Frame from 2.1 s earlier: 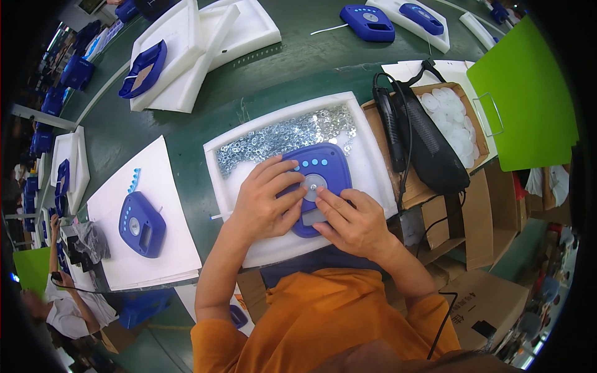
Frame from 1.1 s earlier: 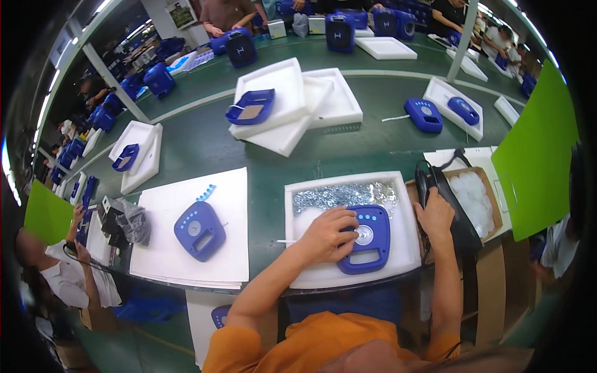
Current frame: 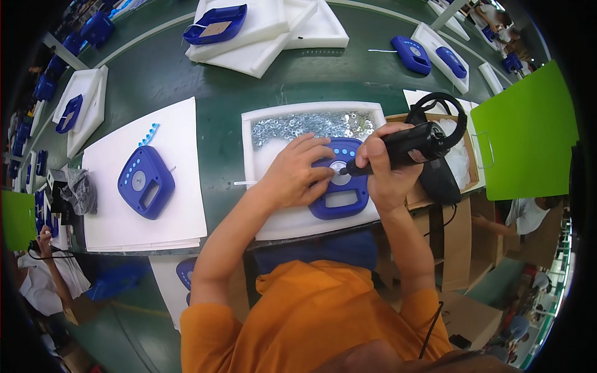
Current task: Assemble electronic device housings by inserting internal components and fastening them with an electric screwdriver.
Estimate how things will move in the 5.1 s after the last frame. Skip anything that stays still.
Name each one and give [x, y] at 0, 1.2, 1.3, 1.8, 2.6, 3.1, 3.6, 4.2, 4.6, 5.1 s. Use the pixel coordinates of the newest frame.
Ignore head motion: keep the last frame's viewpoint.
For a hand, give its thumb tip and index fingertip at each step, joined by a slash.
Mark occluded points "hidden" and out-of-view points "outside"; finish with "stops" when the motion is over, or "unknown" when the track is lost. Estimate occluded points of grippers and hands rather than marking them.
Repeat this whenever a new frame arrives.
blue plastic device housing: [340, 178] [351, 179] [351, 177] [380, 189] [411, 70] [418, 56] stops
blue plastic device housing: [215, 25] [215, 25] [215, 25] [215, 25] [215, 25] [215, 25] [275, 0] [367, 186] [357, 204] [344, 168]
black electric screwdriver: [401, 150] [415, 143] [422, 138] [406, 124] [403, 136] stops
left hand: [322, 181]/[331, 176] [318, 181]/[327, 176] [319, 180]/[327, 175] [325, 206]/[325, 195] [353, 94]/[349, 83] [302, 39]/[307, 18] [267, 28]/[267, 13] [312, 182]/[307, 145] [298, 159]/[316, 128] [273, 157]/[275, 161]
right hand: [364, 143]/[380, 130] [386, 147]/[389, 125] [405, 139]/[401, 118] [396, 125]/[412, 118] [369, 170]/[372, 168] [362, 173]/[365, 172] [359, 173]/[362, 173] [352, 162]/[364, 132] [361, 175]/[372, 146] [366, 157]/[364, 155]

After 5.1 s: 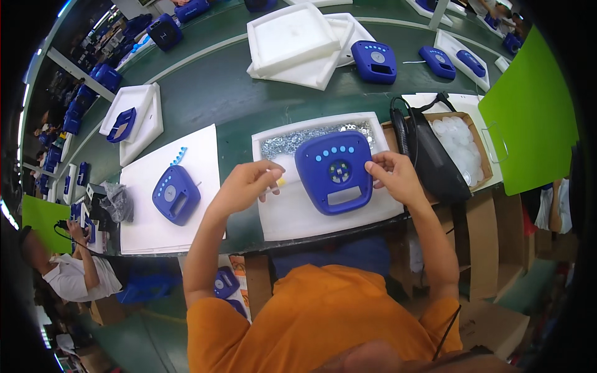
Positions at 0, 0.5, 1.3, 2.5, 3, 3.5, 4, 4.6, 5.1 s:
blue plastic device housing: [336, 173] [332, 184] stops
translucent white plastic disc: hidden hidden [436, 126] [335, 181] stops
left hand: [277, 169]/[282, 173] [269, 160]/[270, 160] [277, 147]/[278, 147] [310, 161]/[309, 160] unknown
right hand: [366, 163]/[366, 163] [362, 173]/[372, 175] [434, 127]/[437, 128] [350, 164]/[352, 159] [363, 149]/[363, 146] [349, 172]/[351, 169] [346, 189]/[345, 184] [349, 198]/[351, 189] [337, 205]/[341, 191]

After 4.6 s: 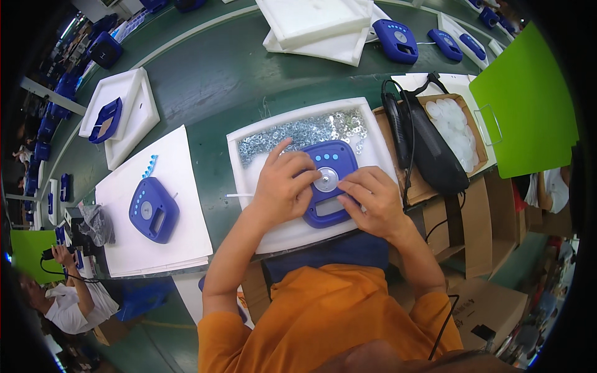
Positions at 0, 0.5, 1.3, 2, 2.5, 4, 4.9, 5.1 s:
black electric screwdriver: [397, 130] [397, 130] [397, 130] [397, 130] [397, 130] [420, 153] [358, 140] [366, 137]
right hand: [343, 198]/[345, 189] [331, 207]/[334, 191] [328, 215]/[335, 199] [328, 217]/[335, 200] [338, 200]/[343, 185] [391, 149]/[403, 132] [313, 148]/[327, 137] [322, 147]/[335, 132]

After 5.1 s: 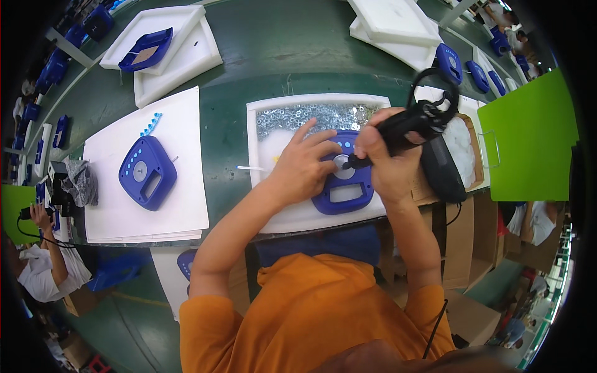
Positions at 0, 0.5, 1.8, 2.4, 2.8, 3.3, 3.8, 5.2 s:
blue plastic device housing: [343, 173] [343, 172] [341, 172] [343, 172] [349, 172] [354, 172] [366, 110] [415, 32]
blue plastic device housing: [145, 50] [145, 50] [145, 50] [145, 50] [145, 50] [145, 50] [145, 50] [270, 47]
black electric screwdriver: [401, 132] [391, 138] [390, 136] [390, 139] [434, 125] [407, 122] [419, 137] [419, 137]
translucent white plastic disc: [343, 167] [342, 167] [342, 167] [344, 166] [348, 167] [356, 167] [366, 102] [417, 25]
left hand: [323, 171]/[333, 171] [323, 170]/[332, 170] [324, 169]/[332, 170] [322, 169]/[331, 169] [317, 168]/[330, 171] [327, 212]/[328, 200] [322, 150]/[321, 135] [241, 77]/[239, 58]
right hand: [360, 132]/[372, 121] [343, 156]/[358, 135] [347, 134]/[362, 130] [351, 150]/[366, 123] [432, 112]/[428, 109] [402, 122]/[415, 122] [387, 161]/[389, 156] [356, 162]/[363, 148]

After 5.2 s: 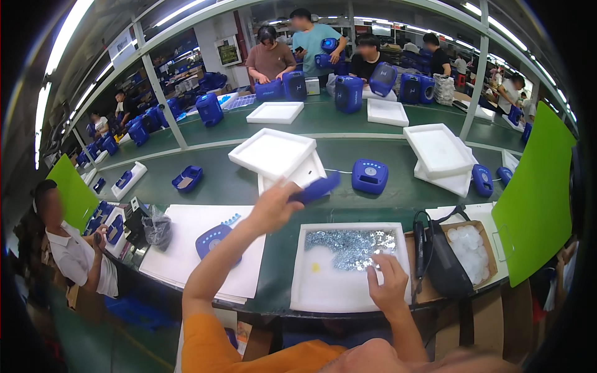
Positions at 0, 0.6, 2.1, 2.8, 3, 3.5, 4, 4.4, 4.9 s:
blue plastic device housing: [314, 189] [340, 258] [357, 274] stops
translucent white plastic disc: hidden hidden hidden hidden hidden [450, 234] [408, 249] [359, 273] [359, 272]
left hand: [298, 205]/[298, 193] [321, 269]/[323, 252] [308, 250]/[308, 250] [309, 246]/[309, 246] [313, 239]/[314, 236] [338, 243]/[337, 240] [342, 254]/[342, 250] [344, 260]/[346, 256] [341, 254]/[341, 251]
right hand: [369, 268]/[373, 257] [366, 266]/[368, 244] [394, 271]/[397, 269] [438, 251]/[435, 254] [477, 237]/[474, 239] [451, 236]/[453, 235] [414, 262]/[416, 258] [367, 287]/[366, 281] [396, 253]/[397, 250]

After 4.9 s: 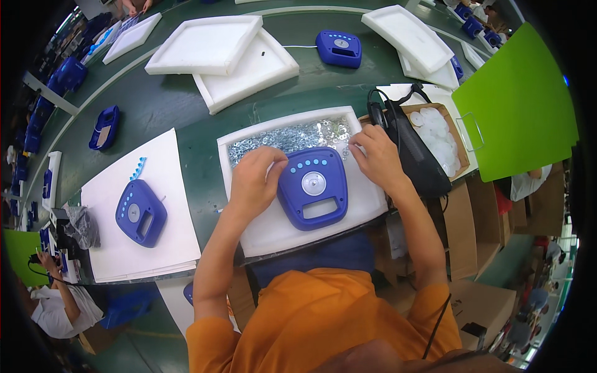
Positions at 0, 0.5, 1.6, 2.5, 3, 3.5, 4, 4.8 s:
black electric screwdriver: [379, 119] [379, 119] [379, 119] [379, 119] [379, 119] [379, 119] [381, 122] [405, 151]
left hand: [283, 164]/[283, 161] [286, 167]/[286, 163] [308, 190]/[313, 184] [292, 194]/[309, 179] [291, 194]/[309, 181] [287, 198]/[302, 187] [298, 190]/[309, 184] [297, 192]/[309, 185]
right hand: [353, 147]/[354, 142] [342, 144]/[344, 141] [335, 190]/[336, 184] [316, 225]/[319, 198] [317, 222]/[320, 199] [317, 215]/[318, 194] [376, 140]/[389, 127] [392, 144]/[394, 124]

